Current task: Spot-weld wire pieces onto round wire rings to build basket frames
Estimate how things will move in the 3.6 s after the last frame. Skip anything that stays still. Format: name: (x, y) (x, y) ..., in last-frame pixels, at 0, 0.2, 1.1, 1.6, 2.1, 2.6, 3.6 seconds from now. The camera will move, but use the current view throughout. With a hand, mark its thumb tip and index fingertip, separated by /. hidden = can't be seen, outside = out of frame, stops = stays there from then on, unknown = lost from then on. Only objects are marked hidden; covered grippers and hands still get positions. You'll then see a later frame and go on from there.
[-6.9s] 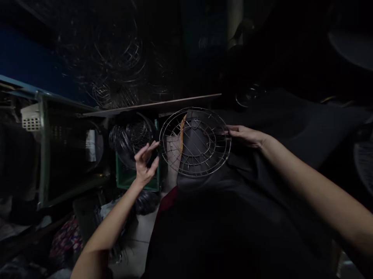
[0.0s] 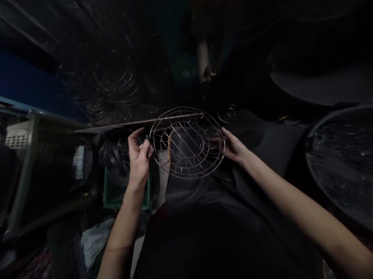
round wire basket frame: (187, 143) (181, 148) (173, 111) (187, 86) (172, 85) (172, 88) (177, 91)
left hand: (149, 136)/(142, 130) (152, 150)/(144, 144) (136, 125)/(104, 84) outside (126, 86)/(105, 80) (103, 101)/(99, 94) (139, 112)/(126, 104)

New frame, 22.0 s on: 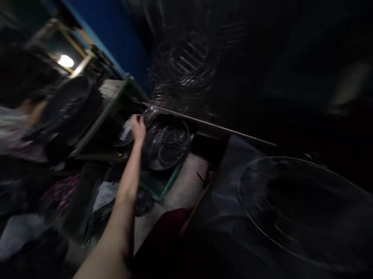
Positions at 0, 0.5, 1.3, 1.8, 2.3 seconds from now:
round wire basket frame: (309, 211) (309, 211) (248, 191) (245, 190) (237, 180)
wire ring with parallel bars: hidden (267, 209) (255, 185) (249, 186) (243, 179)

